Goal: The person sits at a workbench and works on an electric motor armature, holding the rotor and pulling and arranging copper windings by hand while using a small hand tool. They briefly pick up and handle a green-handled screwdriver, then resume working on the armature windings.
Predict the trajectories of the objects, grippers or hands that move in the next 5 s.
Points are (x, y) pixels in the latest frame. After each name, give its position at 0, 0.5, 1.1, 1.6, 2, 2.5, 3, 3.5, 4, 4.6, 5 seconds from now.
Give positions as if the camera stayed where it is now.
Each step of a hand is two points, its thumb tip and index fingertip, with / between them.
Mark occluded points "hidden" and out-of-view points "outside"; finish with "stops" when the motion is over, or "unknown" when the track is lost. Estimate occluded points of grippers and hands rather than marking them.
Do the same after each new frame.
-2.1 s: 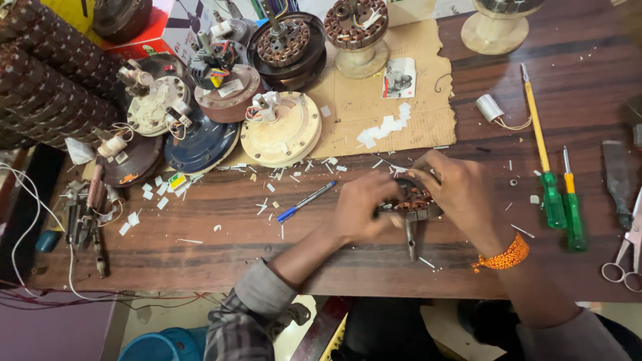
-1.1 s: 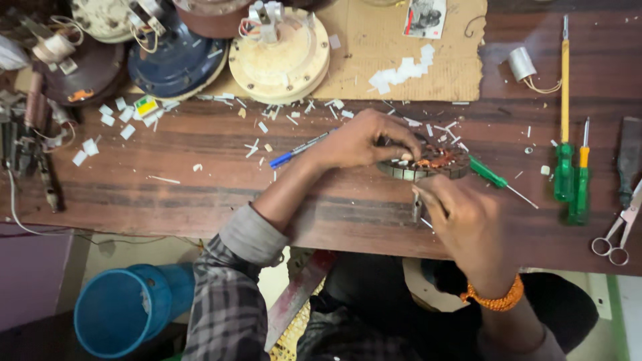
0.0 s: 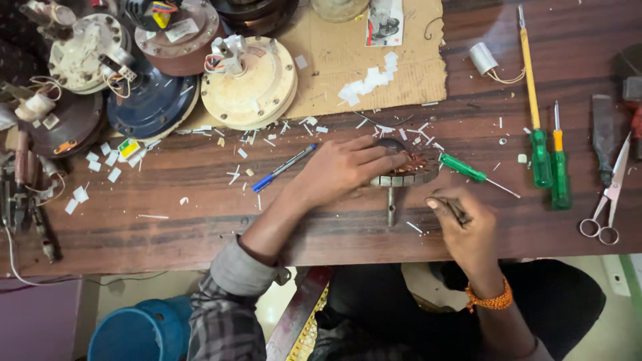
left hand: (380, 191)/(405, 155) (384, 188)/(383, 158) (408, 163)/(388, 150) (387, 166)/(396, 158) (372, 164)/(379, 156) (343, 195)/(363, 152) (204, 85)/(261, 75) (235, 78)/(305, 86) (201, 95)/(262, 84) (300, 136)/(346, 132) (321, 160)/(356, 149)
right hand: (430, 200)/(434, 198) (420, 182)/(423, 177) (411, 140)/(414, 133) (407, 187)/(412, 182) (394, 214)/(383, 201) (383, 222)/(380, 214) (382, 229)/(381, 225) (384, 219)/(383, 217) (390, 220)/(394, 218) (402, 224)/(412, 230) (414, 208)/(426, 219)

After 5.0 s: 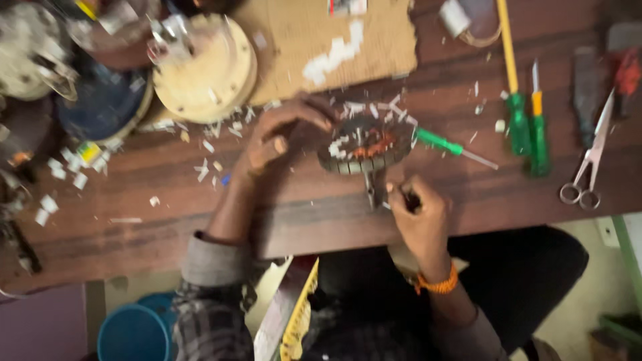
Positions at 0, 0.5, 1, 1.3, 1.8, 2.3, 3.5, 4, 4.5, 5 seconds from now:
motor armature with copper windings: (365, 146) (364, 150) (369, 150) (373, 148) (373, 145) (377, 145) (377, 142) (381, 141) (380, 144) (376, 146)
left hand: (280, 149)/(322, 131) (321, 199)/(360, 155) (365, 178)/(377, 138) (366, 175)/(381, 140) (361, 174)/(377, 128) (370, 175)/(378, 141) (373, 124)/(370, 103) (362, 145)/(372, 135) (379, 174)/(384, 129) (376, 173)/(367, 140)
right hand: (392, 186)/(405, 196) (404, 182)/(410, 178) (387, 177)/(390, 178) (431, 186)/(424, 189) (414, 197)/(411, 191) (394, 150)/(395, 143) (375, 109)/(380, 99) (367, 177)/(374, 168) (424, 179)/(423, 173) (391, 133)/(397, 125)

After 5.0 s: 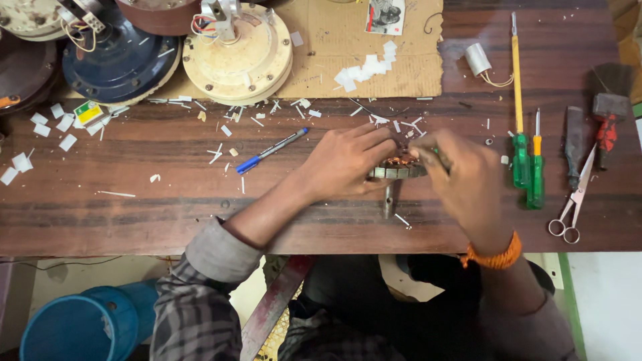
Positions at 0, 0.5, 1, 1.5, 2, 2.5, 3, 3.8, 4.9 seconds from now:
left hand: (391, 185)/(389, 153) (391, 154)/(396, 145) (398, 158)/(402, 147) (404, 157)/(409, 145) (384, 154)/(397, 144) (387, 171)/(401, 146) (392, 186)/(402, 153) (400, 161)/(390, 139) (389, 195)/(403, 151)
right hand: (414, 149)/(421, 143) (398, 136)/(412, 129) (399, 134)/(414, 128) (399, 135)/(411, 131) (401, 183)/(407, 177) (394, 211)/(391, 199) (439, 190)/(442, 185) (402, 134)/(414, 129) (406, 207)/(405, 201)

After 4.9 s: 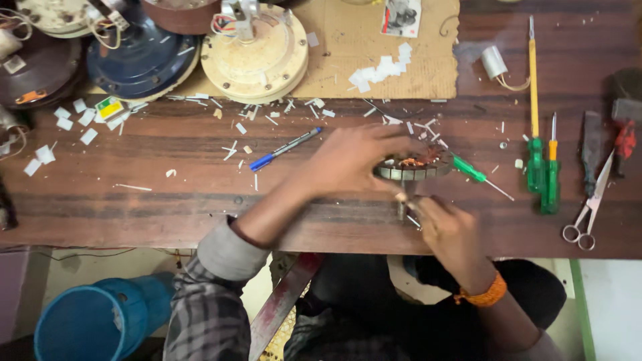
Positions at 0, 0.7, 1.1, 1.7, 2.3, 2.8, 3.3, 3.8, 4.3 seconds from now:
left hand: (402, 196)/(416, 152) (406, 193)/(414, 155) (416, 158)/(414, 131) (399, 163)/(409, 153) (412, 189)/(424, 149) (387, 182)/(413, 152) (387, 183)/(401, 156) (399, 187)/(396, 158) (404, 162)/(411, 154)
right hand: (417, 209)/(416, 202) (433, 166)/(439, 159) (417, 138)/(435, 135) (409, 192)/(421, 185) (433, 200)/(437, 196) (432, 185)/(436, 177) (417, 154)/(419, 146) (421, 141)/(431, 132) (407, 143)/(419, 135)

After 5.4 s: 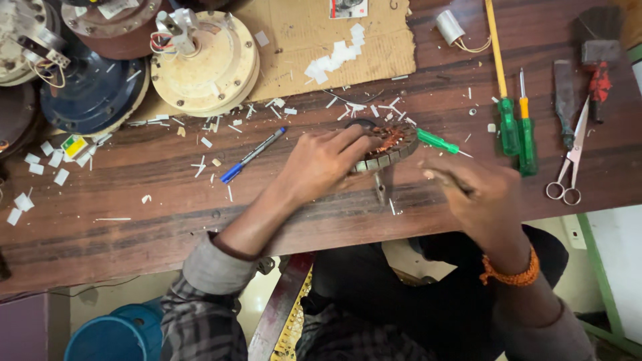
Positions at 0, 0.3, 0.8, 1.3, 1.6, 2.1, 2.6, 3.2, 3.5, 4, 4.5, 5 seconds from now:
motor armature with copper windings: (377, 149) (374, 153) (375, 150) (376, 151) (376, 152) (376, 152) (377, 151) (378, 141) (376, 140) stops
left hand: (369, 172)/(376, 141) (370, 171)/(372, 143) (377, 175)/(367, 142) (376, 174)/(367, 142) (376, 174)/(366, 144) (379, 176)/(368, 143) (381, 175)/(366, 143) (376, 166)/(371, 134) (372, 163)/(365, 135) (371, 162)/(367, 128) (370, 173)/(361, 138) (363, 164)/(363, 136)
right hand: (428, 170)/(427, 162) (395, 140)/(397, 133) (388, 140)/(394, 133) (394, 148)/(399, 142) (392, 136)/(398, 131) (393, 134)/(401, 128) (392, 139)/(400, 135) (415, 193)/(419, 186) (423, 181)/(419, 172) (402, 171)/(400, 163) (401, 182)/(406, 170) (408, 176)/(410, 164)

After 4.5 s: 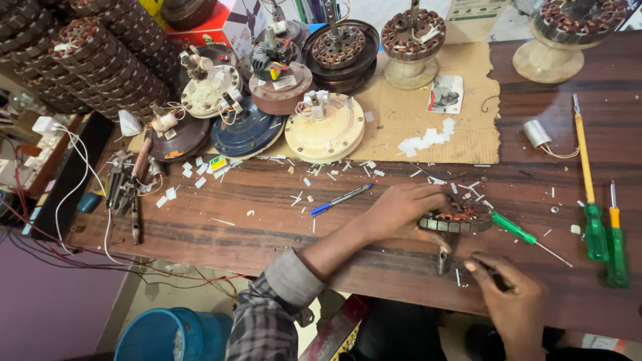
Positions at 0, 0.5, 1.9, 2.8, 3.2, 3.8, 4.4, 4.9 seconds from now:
left hand: (444, 246)/(441, 213) (437, 237)/(443, 211) (443, 247)/(447, 212) (458, 215)/(463, 209) (448, 218)/(458, 211) (447, 251)/(462, 215) (446, 249)/(458, 215) (448, 248)/(456, 214)
right hand: (473, 266)/(479, 256) (482, 262)/(486, 250) (482, 240)/(483, 235) (458, 201)/(472, 194) (458, 238)/(460, 227) (466, 275)/(455, 264) (475, 238)/(479, 230) (484, 240)/(484, 233)

